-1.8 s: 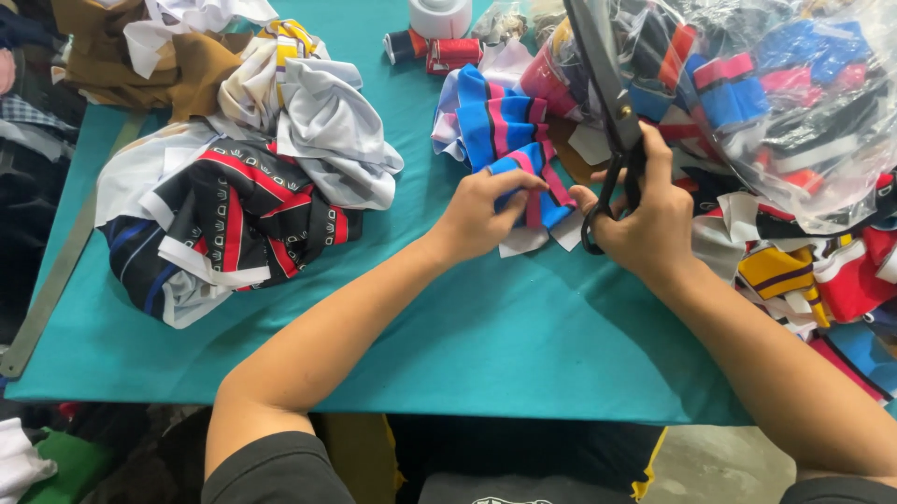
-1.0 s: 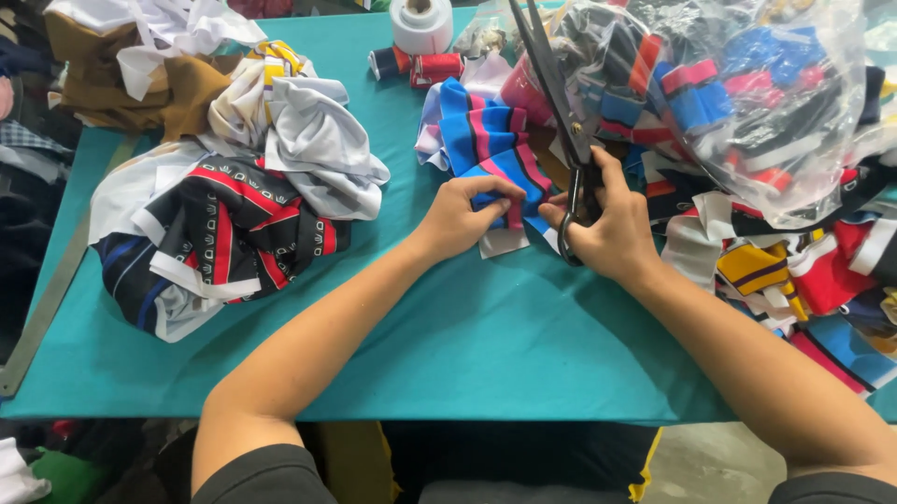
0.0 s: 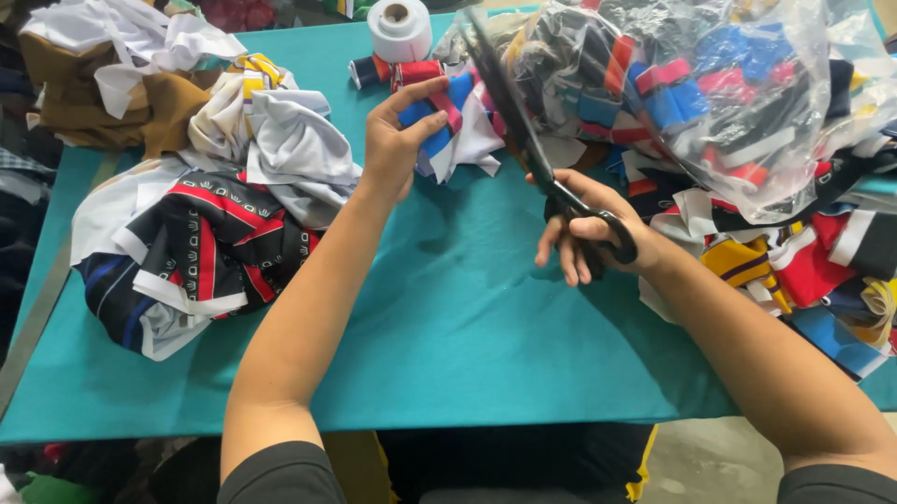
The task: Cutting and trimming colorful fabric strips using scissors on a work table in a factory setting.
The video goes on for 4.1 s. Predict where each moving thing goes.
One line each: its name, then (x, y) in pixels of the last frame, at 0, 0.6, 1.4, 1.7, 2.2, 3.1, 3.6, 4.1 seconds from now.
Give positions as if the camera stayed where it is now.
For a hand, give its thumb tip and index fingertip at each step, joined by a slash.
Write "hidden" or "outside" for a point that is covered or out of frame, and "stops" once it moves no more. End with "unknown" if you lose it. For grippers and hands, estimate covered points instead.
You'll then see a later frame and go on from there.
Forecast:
large black scissors: (544, 175) (517, 190) (509, 198) (505, 201) (490, 218) stops
blue and pink striped fabric: (455, 123) (431, 119) (429, 119) (436, 121) (440, 123) (438, 132) (435, 135) (431, 137)
left hand: (449, 118)/(444, 86) (411, 113)/(402, 80) (418, 120)/(404, 77) (435, 131)/(422, 78) (440, 132)/(430, 72) (438, 150)/(419, 93) (434, 147)/(420, 93) (435, 148)/(410, 88)
right hand: (572, 228)/(532, 182) (581, 228)/(520, 211) (568, 226)/(519, 224) (557, 234)/(508, 223) (536, 267)/(486, 232) (524, 268)/(479, 244) (524, 269)/(477, 244) (520, 276)/(477, 248)

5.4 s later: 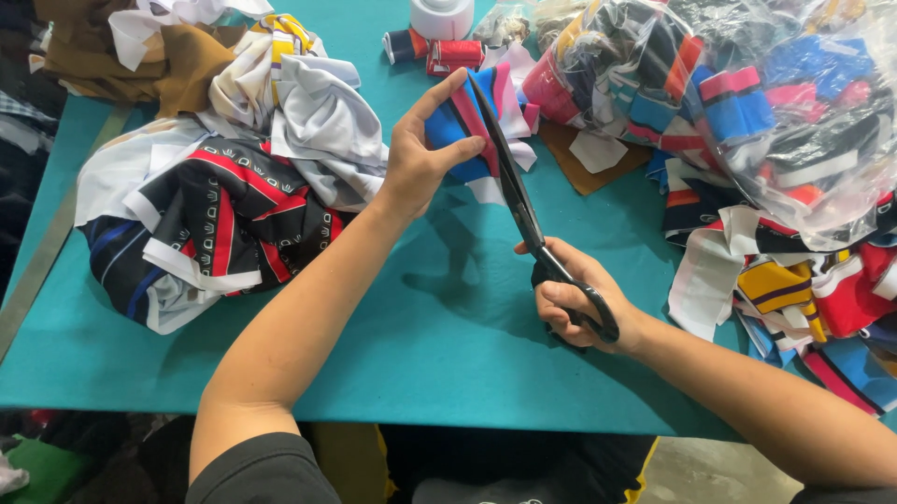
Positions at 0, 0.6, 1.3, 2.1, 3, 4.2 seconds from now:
left hand: (485, 142)/(464, 73) (491, 152)/(466, 71) (494, 161)/(468, 73) (474, 125)/(464, 73) (492, 152)/(469, 72) (480, 129)/(468, 74)

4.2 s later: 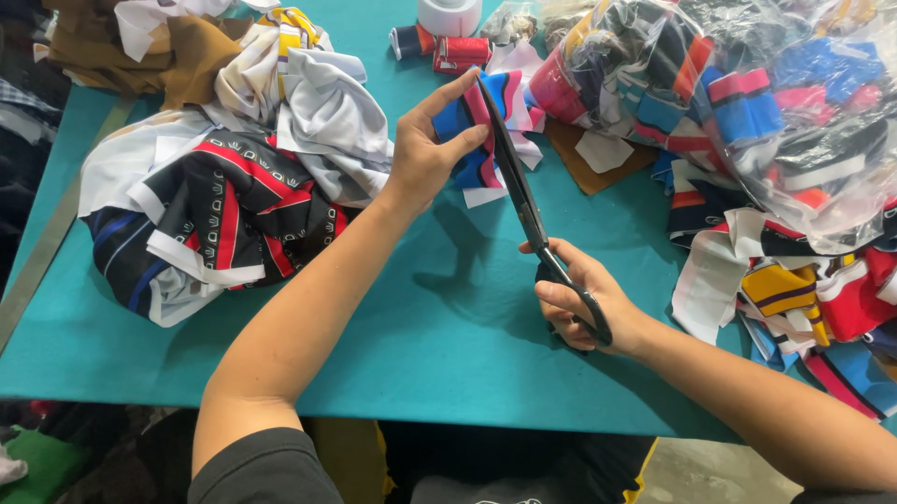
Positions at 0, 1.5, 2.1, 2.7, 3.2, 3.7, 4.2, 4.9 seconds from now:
left hand: (488, 127)/(478, 71) (504, 156)/(477, 69) (489, 127)/(477, 68) (505, 154)/(478, 72) (492, 130)/(478, 73) (502, 151)/(477, 71) stops

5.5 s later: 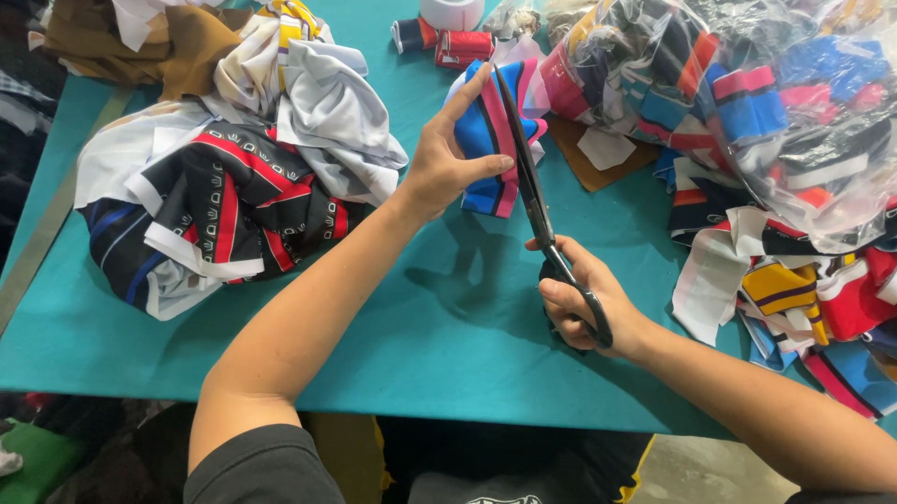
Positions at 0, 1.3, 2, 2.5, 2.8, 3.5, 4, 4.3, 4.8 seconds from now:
large black scissors: (538, 217) (547, 224) (631, 196) (631, 134) (636, 153) (622, 155) (610, 134) (605, 145) (665, 153)
blue and pink striped fabric: (493, 133) (478, 134) (481, 136) (492, 133) (533, 166) (534, 168) (544, 191) (538, 183) (541, 177)
left hand: (514, 160)/(489, 66) (430, 102)/(439, 76) (440, 105)/(454, 86) (508, 171)/(544, 139) (557, 212)/(592, 186) (547, 217)/(582, 154) (545, 187)/(571, 162) (555, 224)/(583, 194) (547, 212)/(575, 198)
right hand: (542, 286)/(526, 252) (564, 302)/(551, 227) (645, 280)/(671, 194) (595, 220)/(639, 133) (596, 223)/(649, 139) (584, 232)/(629, 148) (588, 210)/(605, 135) (601, 227)/(623, 155) (628, 226)/(648, 144)

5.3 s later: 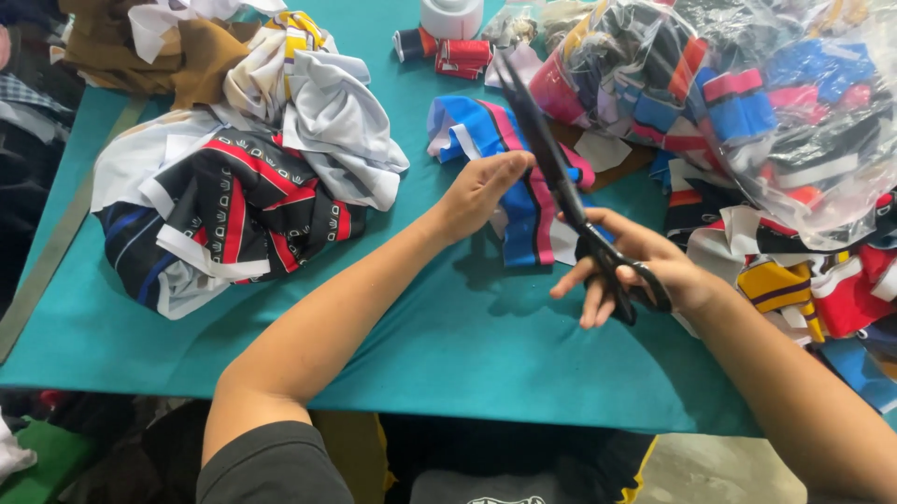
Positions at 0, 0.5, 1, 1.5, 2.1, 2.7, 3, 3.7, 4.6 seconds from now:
large black scissors: (568, 200) (555, 224) (559, 218) (584, 210) (587, 212) (583, 219) (571, 230) (567, 220) (559, 206)
blue and pink striped fabric: (516, 175) (525, 170) (521, 171) (508, 171) (507, 146) (499, 140) (503, 140) (504, 143) (514, 144)
left hand: (532, 154)/(553, 167) (540, 182)/(552, 172) (542, 184)/(552, 172) (496, 151)/(510, 136) (495, 103)/(496, 67) (471, 98)/(478, 57) (492, 108)/(479, 48) (486, 108)/(486, 55) (540, 140)/(524, 68)
right hand: (622, 274)/(565, 215) (591, 305)/(550, 241) (637, 310)/(556, 257) (683, 284)/(568, 226) (681, 265)/(589, 256) (684, 266)/(588, 264) (673, 278)/(579, 276) (671, 253)/(564, 260) (613, 282)/(551, 250)

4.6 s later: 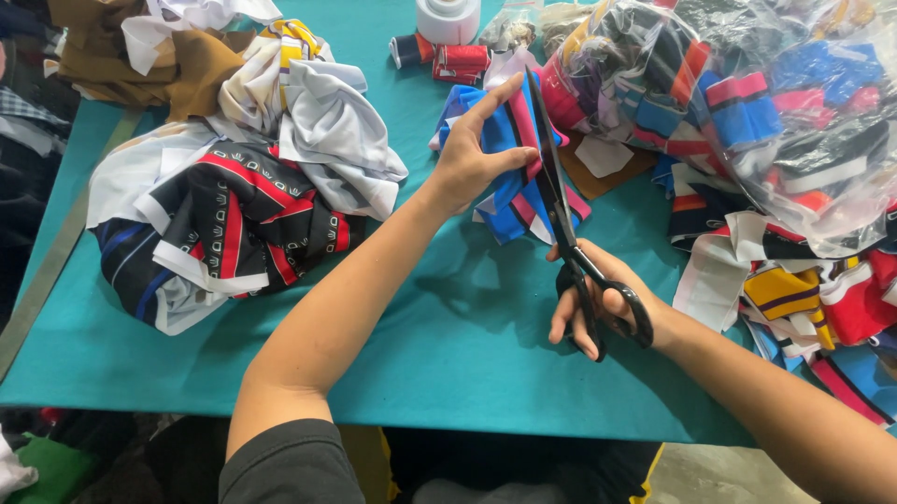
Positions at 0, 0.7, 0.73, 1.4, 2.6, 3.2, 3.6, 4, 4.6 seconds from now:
left hand: (538, 151)/(521, 78) (544, 159)/(519, 81) (544, 159)/(520, 81) (547, 157)/(522, 78) (534, 153)/(526, 85) (514, 116)/(496, 85) (536, 141)/(527, 78) (539, 151)/(530, 79) (543, 156)/(528, 76)

